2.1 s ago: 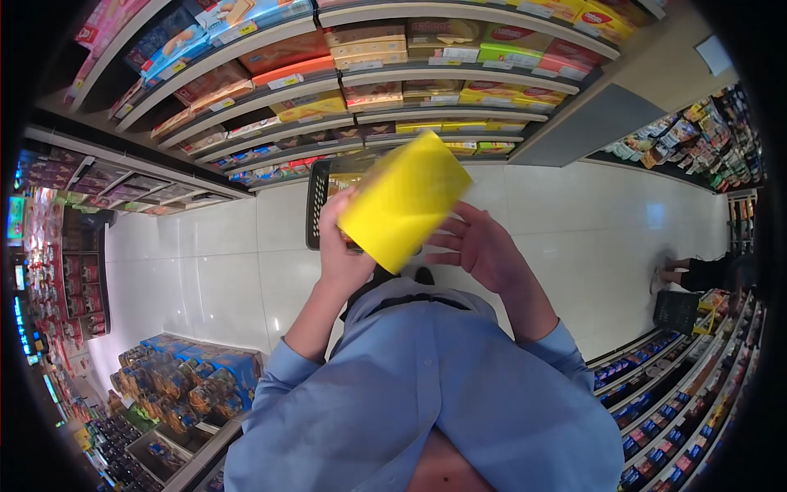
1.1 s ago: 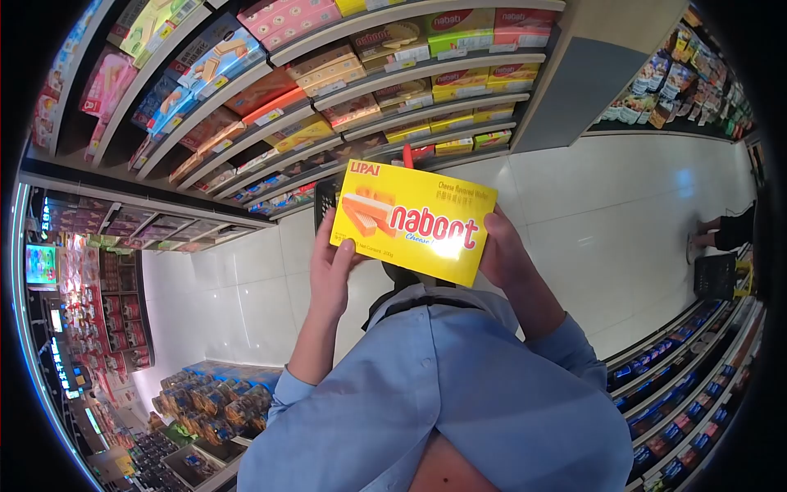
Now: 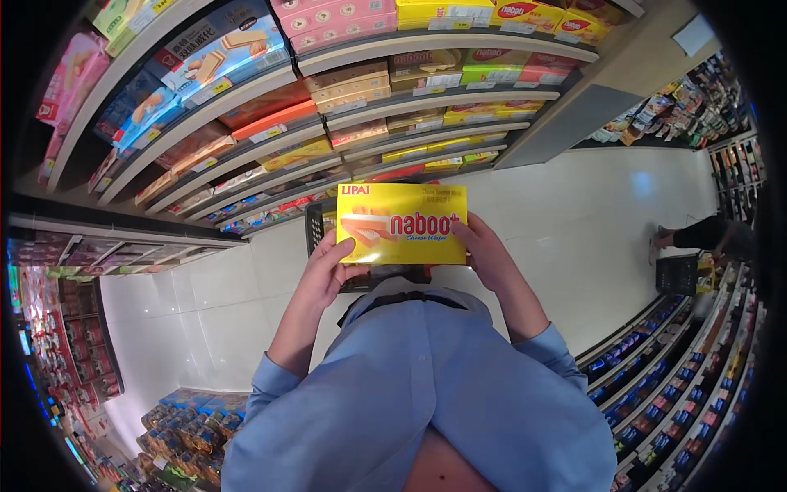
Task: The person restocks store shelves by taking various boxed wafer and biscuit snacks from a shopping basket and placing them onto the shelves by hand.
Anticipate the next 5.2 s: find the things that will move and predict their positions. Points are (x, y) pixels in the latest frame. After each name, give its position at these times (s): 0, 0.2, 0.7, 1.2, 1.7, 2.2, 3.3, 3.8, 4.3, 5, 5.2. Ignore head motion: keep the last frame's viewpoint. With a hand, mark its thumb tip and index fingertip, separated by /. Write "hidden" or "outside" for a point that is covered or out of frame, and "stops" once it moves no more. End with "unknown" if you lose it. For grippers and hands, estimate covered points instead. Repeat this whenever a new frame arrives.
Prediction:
yellow Lipai naboot cheese wafer box: (402, 224) (392, 223) (370, 214) (457, 136) outside outside outside outside stops
left hand: (348, 241)/(356, 225) (343, 241)/(354, 229) (329, 238)/(340, 226) (407, 170)/(383, 132) (438, 19)/outside outside outside (415, 194)/(405, 187) (341, 327)/(335, 327) (338, 266)/(335, 263) (351, 266)/(345, 263)
right hand: (457, 224)/(447, 217) (444, 225)/(437, 221) (423, 219)/(423, 211) (498, 154)/(492, 141) (514, 17)/outside outside (493, 1)/outside (443, 198)/(445, 198) (446, 192)/(447, 198) (401, 261)/(412, 258) (396, 263)/(406, 262)

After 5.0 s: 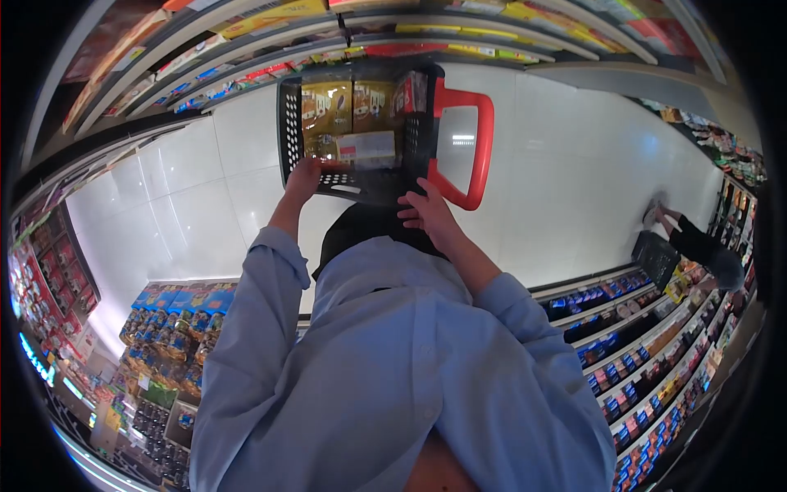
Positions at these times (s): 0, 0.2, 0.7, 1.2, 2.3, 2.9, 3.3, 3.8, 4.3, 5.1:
yellow nabati wafer box: (359, 150) (359, 150) (365, 148) (379, 144) (416, 218) (344, 221) (441, 268) (606, 291) (635, 291) (636, 274)
left hand: (316, 168)/(312, 161) (333, 166)/(325, 159) (342, 155)/(328, 147) (372, 147)/(362, 143) (325, 203)/(347, 169) (243, 240)/(252, 171) (298, 291)/(298, 200) (544, 338)/(539, 251) (585, 320)/(584, 270) (596, 304)/(592, 257)
right hand: (409, 193)/(420, 182) (400, 190)/(410, 181) (393, 182)/(401, 174) (400, 185)/(400, 179) (490, 221)/(482, 195) (461, 231)/(452, 172) (556, 274)/(548, 204) (630, 292)/(640, 237) (645, 289)/(656, 244) (646, 270)/(653, 225)

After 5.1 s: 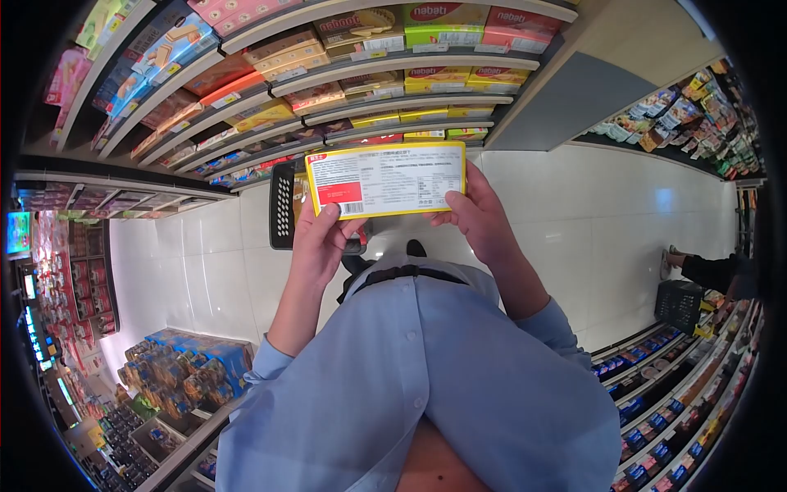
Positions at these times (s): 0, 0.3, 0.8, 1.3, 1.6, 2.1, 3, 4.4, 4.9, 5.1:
yellow nabati wafer box: (386, 180) (373, 168) (418, 185) (417, 210) (408, 204) (380, 233) (290, 283) (351, 264) (366, 199) (349, 239)
left hand: (331, 202)/(338, 180) (335, 199)/(332, 176) (430, 259)/(431, 210) (360, 220)/(351, 189) (343, 233)/(354, 207) (305, 250)/(324, 223) (245, 280)/(264, 262) (335, 228)/(370, 231) (347, 238)/(331, 201) (365, 299)/(335, 200)
right hand: (451, 196)/(448, 157) (439, 196)/(456, 159) (433, 208)/(424, 179) (490, 205)/(456, 191) (484, 203)/(457, 184) (450, 244)/(440, 212) (331, 325)/(336, 288) (361, 306)/(367, 237) (431, 209)/(410, 194) (409, 209)/(382, 213)

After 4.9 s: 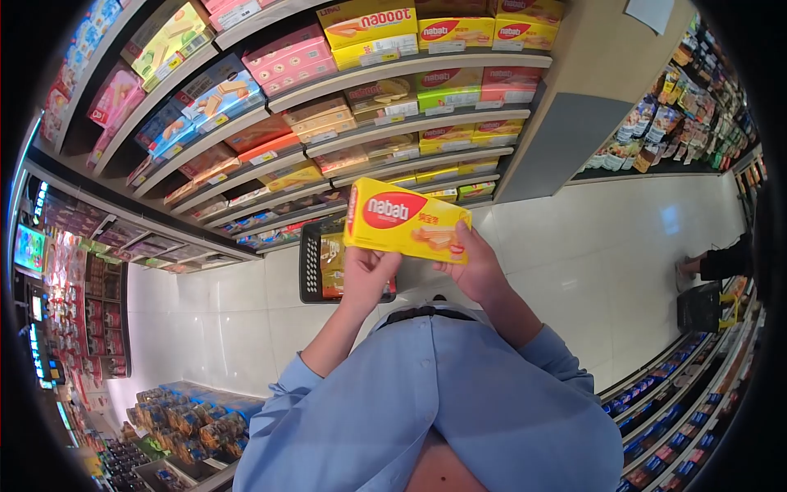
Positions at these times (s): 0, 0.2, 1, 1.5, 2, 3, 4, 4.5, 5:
yellow nabati wafer box: (408, 223) (398, 253) (359, 262) (359, 268) (433, 230) (535, 169) (469, 21) (470, 8) (464, 8)
left hand: (396, 253)/(380, 225) (416, 293)/(386, 220) (349, 275)/(343, 249) (346, 282)/(350, 260) (388, 241)/(397, 230) (499, 181)/(490, 165) (430, 37)/(416, 19) (432, 23)/(421, 7) (428, 22)/(416, 6)
right hand: (459, 226)/(441, 219) (442, 228)/(421, 234) (397, 265)/(370, 277) (408, 280)/(393, 280) (484, 235)/(486, 210) (568, 186)/(568, 162) (508, 34)/(510, 21) (512, 19)/(512, 8) (506, 21)/(504, 8)

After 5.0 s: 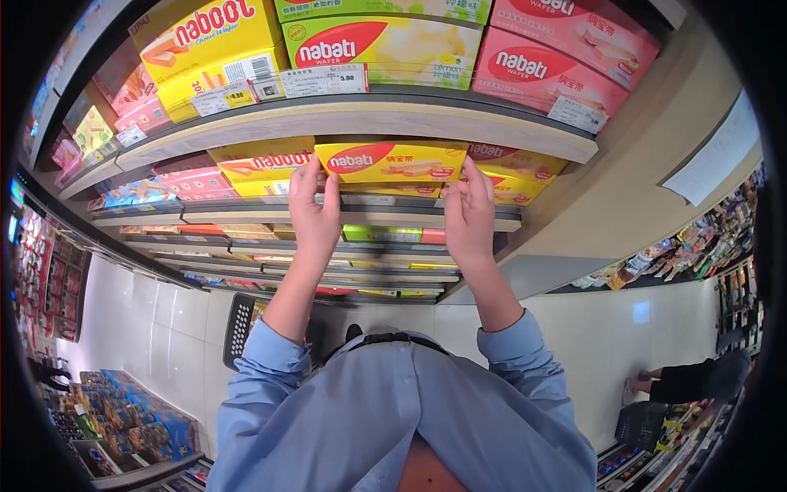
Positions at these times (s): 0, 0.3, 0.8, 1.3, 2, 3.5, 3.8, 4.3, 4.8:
left hand: (333, 178)/(319, 151) (329, 174)/(314, 150) (327, 169)/(309, 143) (334, 174)/(324, 149) (343, 178)/(328, 151) (431, 191)/(454, 164) (443, 196)/(463, 170) (420, 206)/(441, 181) (368, 253)/(377, 228)
right hand: (454, 188)/(464, 159) (451, 190)/(462, 160) (441, 188)/(458, 160) (437, 191)/(447, 163) (430, 198)/(444, 166) (518, 182)/(535, 167) (522, 185)/(539, 170) (514, 195)/(532, 176) (484, 243)/(482, 241)

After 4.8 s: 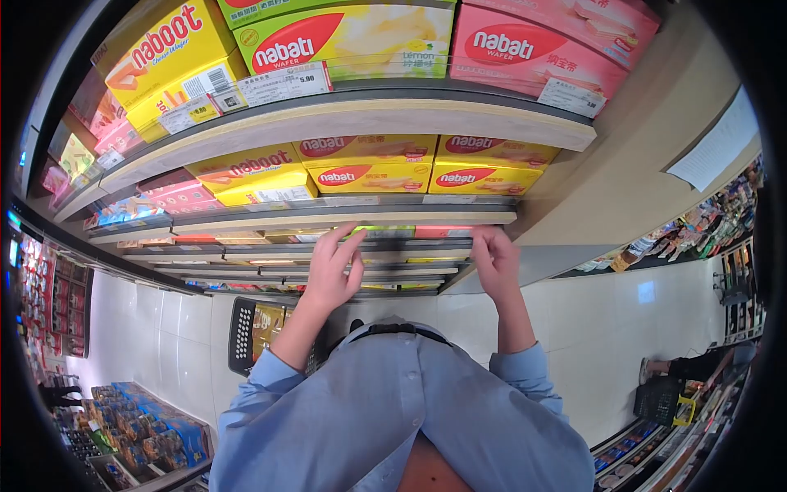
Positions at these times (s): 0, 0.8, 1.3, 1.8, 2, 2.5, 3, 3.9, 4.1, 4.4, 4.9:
left hand: (355, 257)/(362, 231) (365, 202)/(367, 167) (344, 247)/(344, 218) (444, 227)/(451, 190) (452, 230)/(460, 194) (445, 234)/(455, 201) (389, 290)/(393, 267) (285, 347)/(284, 330) (289, 353)/(290, 337) (300, 351)/(302, 335) (325, 335)/(328, 318)
right hand: (477, 239)/(474, 237) (468, 278)/(466, 273) (429, 264)/(426, 252) (495, 189)/(495, 179) (505, 187)/(507, 179) (508, 194)/(515, 182) (477, 234)/(479, 220) (491, 210)/(496, 198) (509, 204)/(515, 195) (509, 199)/(511, 191) (512, 195)/(513, 190)

